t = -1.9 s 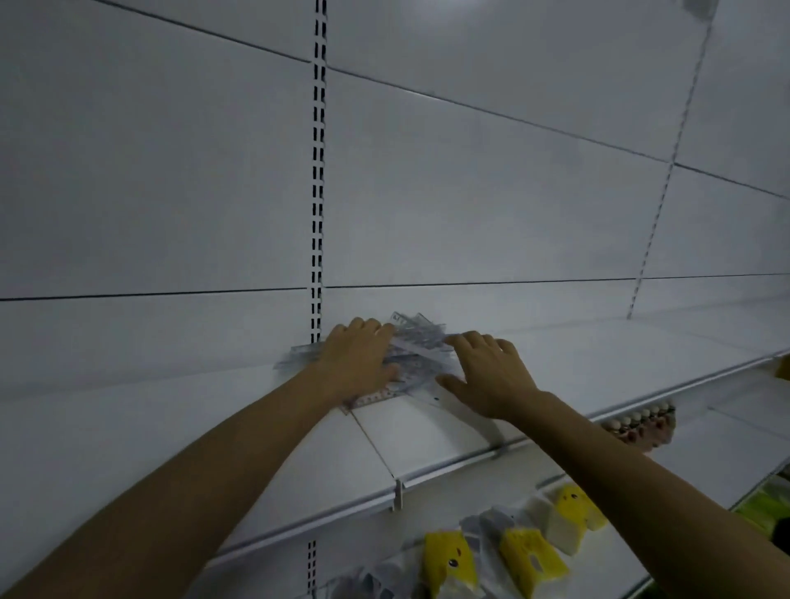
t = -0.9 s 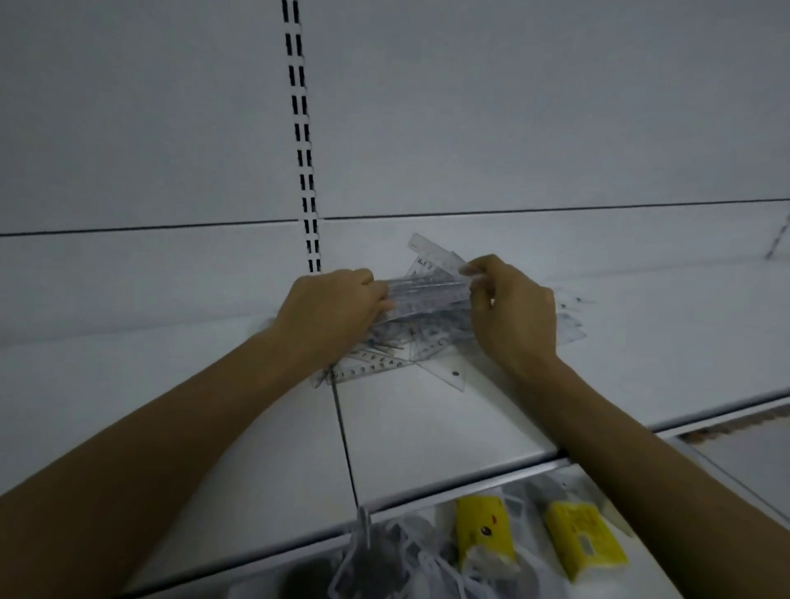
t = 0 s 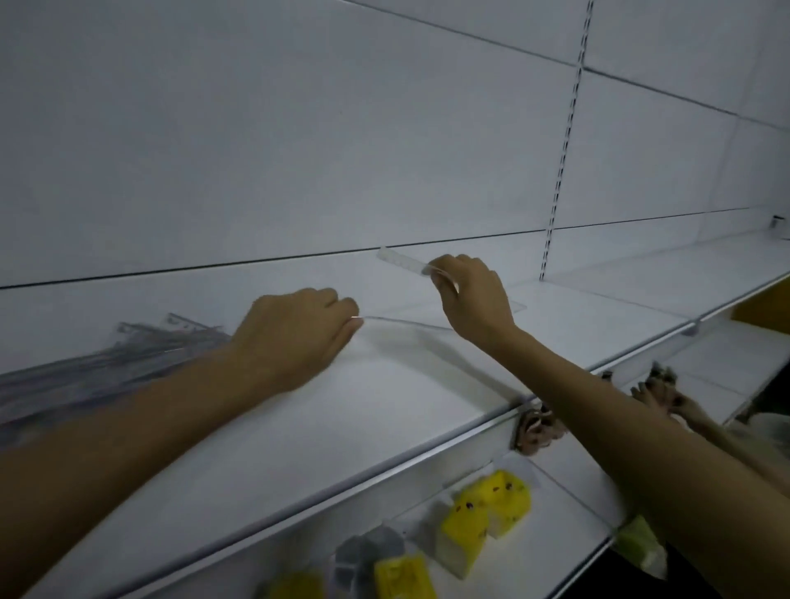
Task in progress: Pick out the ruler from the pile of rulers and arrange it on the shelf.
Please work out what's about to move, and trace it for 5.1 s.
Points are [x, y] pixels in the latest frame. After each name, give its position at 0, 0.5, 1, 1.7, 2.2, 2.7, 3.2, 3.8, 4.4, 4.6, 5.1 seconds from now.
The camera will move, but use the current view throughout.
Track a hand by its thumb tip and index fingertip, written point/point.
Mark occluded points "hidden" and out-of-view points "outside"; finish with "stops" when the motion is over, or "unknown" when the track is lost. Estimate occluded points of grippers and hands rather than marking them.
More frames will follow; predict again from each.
clear straight ruler: [451, 279] [499, 264] [486, 276] [499, 268] [492, 296] stops
clear straight ruler: [377, 320] [476, 295] [480, 293] [493, 290] hidden hidden hidden hidden hidden hidden hidden
left hand: [359, 318]/[352, 315] [477, 288]/[461, 294] [486, 290]/[473, 284] [516, 300]/[488, 309] [493, 310]/[463, 308] [297, 320]/[283, 294] outside [13, 357]/outside [92, 404]/[96, 372] [87, 393]/[102, 364] [65, 360]/[79, 352]
right hand: [439, 271]/[432, 272] [519, 256]/[502, 251] [507, 269]/[492, 266] [517, 256]/[501, 252] [487, 295]/[491, 288] [317, 315]/[313, 295] [97, 378]/[128, 358] [162, 304]/[209, 294] [178, 291]/[198, 314] [172, 294]/[190, 317] [150, 296]/[174, 315]

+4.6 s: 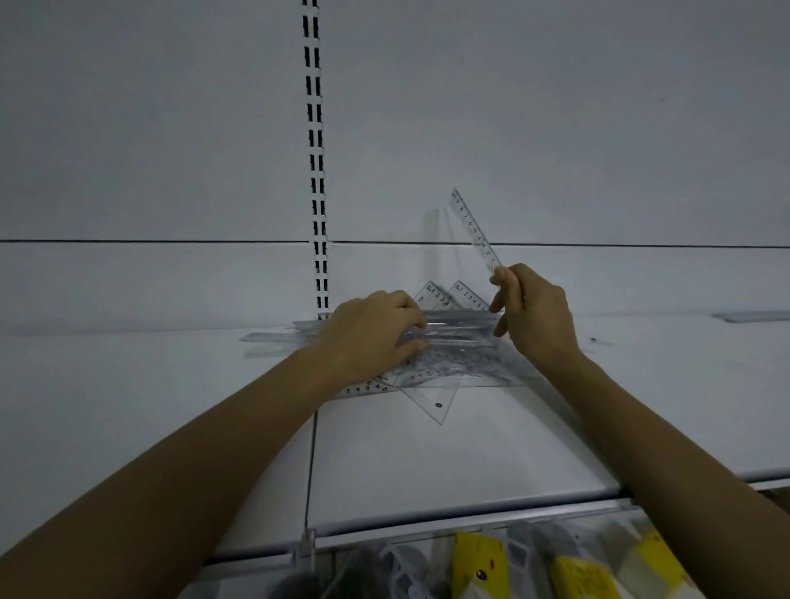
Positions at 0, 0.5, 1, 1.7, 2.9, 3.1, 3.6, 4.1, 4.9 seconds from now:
clear straight ruler: [486, 247] [472, 249] [556, 215] [770, 291] [776, 315] [766, 318] stops
clear straight ruler: hidden [388, 315] [498, 260] [750, 305] [769, 312] outside hidden hidden hidden
left hand: [430, 336]/[428, 314] [419, 306]/[421, 302] [528, 253]/[518, 244] outside/[774, 286] outside/[773, 323] outside/[771, 298] [743, 305]/[705, 291] [520, 301]/[500, 291] [468, 321]/[453, 321]
right hand: [501, 267]/[495, 288] [490, 267]/[489, 285] [580, 255]/[565, 262] outside outside outside outside [566, 303]/[547, 278] [509, 322]/[515, 317]

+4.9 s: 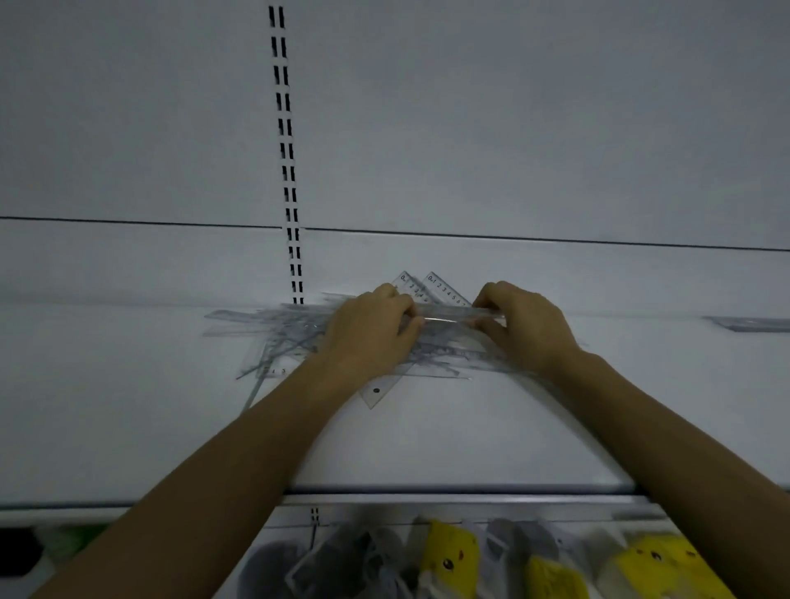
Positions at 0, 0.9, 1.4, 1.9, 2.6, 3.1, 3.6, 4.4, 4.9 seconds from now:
clear straight ruler: [442, 314] [452, 315] [507, 271] [528, 281] [605, 289] [605, 279] [578, 294] [699, 317] [713, 341]
clear straight ruler: hidden hidden hidden [435, 336] [611, 343] [624, 334] [608, 326] [711, 314] [755, 315]
left hand: [422, 311]/[413, 311] [400, 322]/[396, 307] [383, 329]/[398, 311] [444, 354]/[465, 305] [695, 364]/[673, 344] [706, 349]/[672, 333] [692, 333]/[655, 325] [772, 315]/[737, 305] outside/[774, 300]
right hand: [471, 316]/[479, 311] [455, 306]/[463, 316] [473, 307]/[471, 300] [537, 336]/[544, 348] [736, 350]/[716, 352] [715, 324]/[703, 334] [715, 313]/[706, 329] outside outside

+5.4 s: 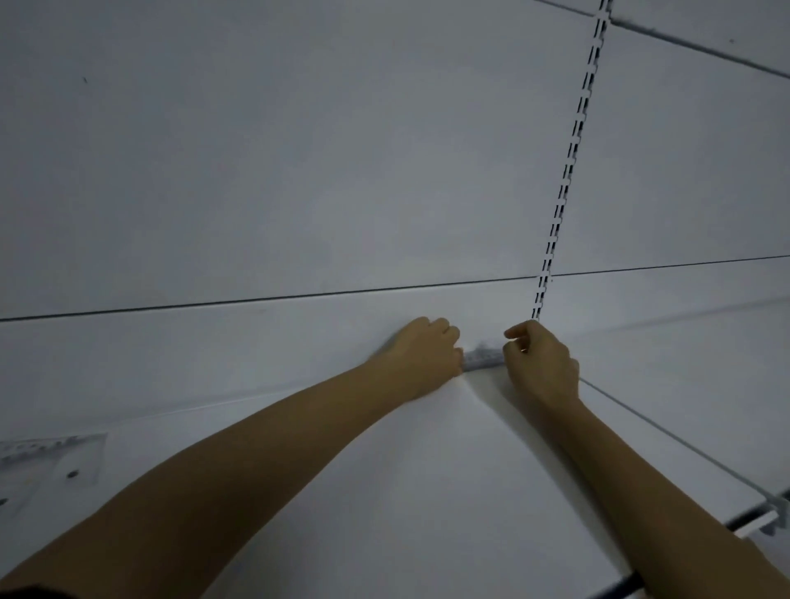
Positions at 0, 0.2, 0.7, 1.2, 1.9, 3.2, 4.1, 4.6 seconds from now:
clear straight ruler: [488, 358] [481, 361] [475, 343] [475, 343] [475, 343] hidden hidden hidden
clear straight ruler: hidden hidden hidden hidden outside [419, 355] [472, 360] [430, 367]
clear straight ruler: hidden hidden hidden hidden outside [228, 404] [436, 369] hidden
left hand: [455, 360]/[453, 347] [464, 359]/[478, 333] [100, 401]/[143, 363] outside outside [217, 397]/[222, 387] [405, 366]/[413, 353] [381, 381]/[381, 350]
right hand: [516, 342]/[510, 332] [503, 337]/[496, 325] [160, 381]/[168, 361] outside outside [414, 372]/[405, 363] [505, 324]/[513, 304] [435, 323]/[438, 303]

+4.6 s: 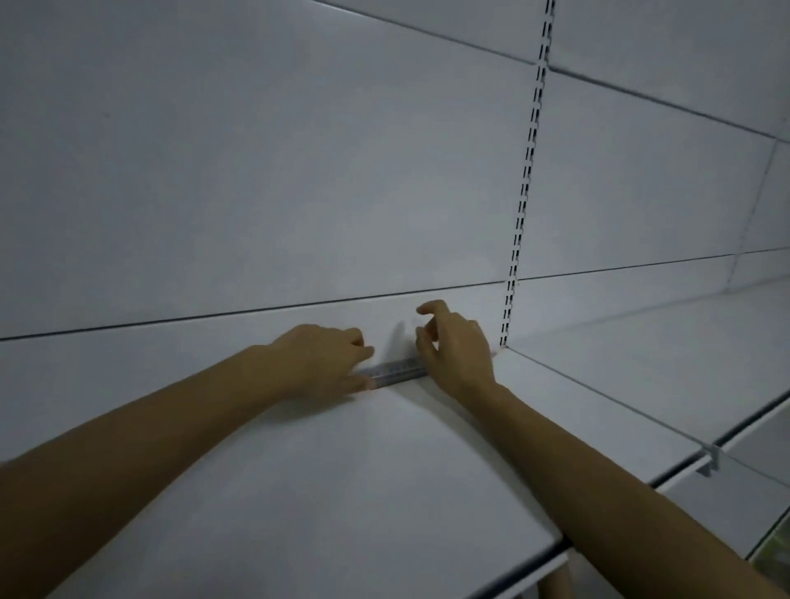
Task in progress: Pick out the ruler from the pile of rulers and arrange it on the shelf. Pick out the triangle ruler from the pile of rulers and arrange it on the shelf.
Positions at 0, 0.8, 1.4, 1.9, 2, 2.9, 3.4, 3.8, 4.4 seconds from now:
clear triangle ruler: hidden hidden hidden hidden outside outside [152, 392] [263, 421] [218, 432]
clear triangle ruler: hidden hidden hidden [38, 513] [37, 510] [88, 436] [281, 375] [378, 384] [268, 421]
left hand: [375, 378]/[371, 351] outside outside outside outside outside [161, 367]/[185, 350] [266, 400]/[275, 394] [229, 432]/[237, 402]
right hand: [420, 323]/[421, 306] outside/[5, 456] outside outside/[18, 505] outside/[4, 486] [92, 422]/[92, 426] [291, 359]/[274, 374] [399, 356]/[390, 362] [276, 409]/[270, 403]

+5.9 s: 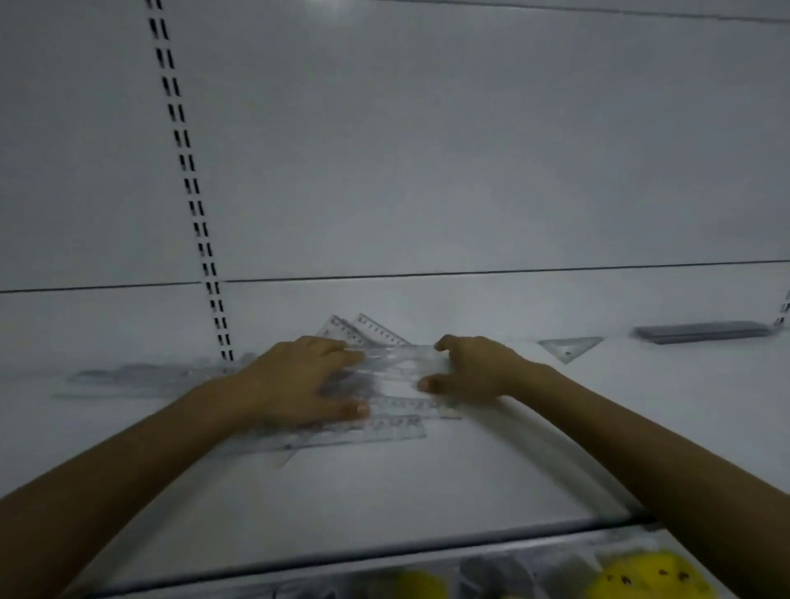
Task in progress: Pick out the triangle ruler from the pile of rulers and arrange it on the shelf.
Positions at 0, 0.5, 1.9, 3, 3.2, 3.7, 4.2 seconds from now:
clear straight ruler: [401, 353] [415, 371] [591, 342] [697, 331] [693, 333] [714, 332] [714, 332]
clear triangle ruler: hidden [304, 381] [528, 318] [603, 339] [597, 340] [598, 351] [599, 348]
left hand: [368, 406]/[369, 354] [323, 388]/[317, 381] [468, 315]/[498, 297] [615, 366]/[591, 343] [599, 368]/[575, 351] [592, 363]/[580, 344] [467, 348]/[461, 328]
right hand: [419, 377]/[434, 346] [472, 378]/[463, 368] [588, 340]/[572, 343] [736, 337]/[713, 334] [724, 333]/[709, 330] [605, 349]/[595, 340] [476, 339]/[466, 337]

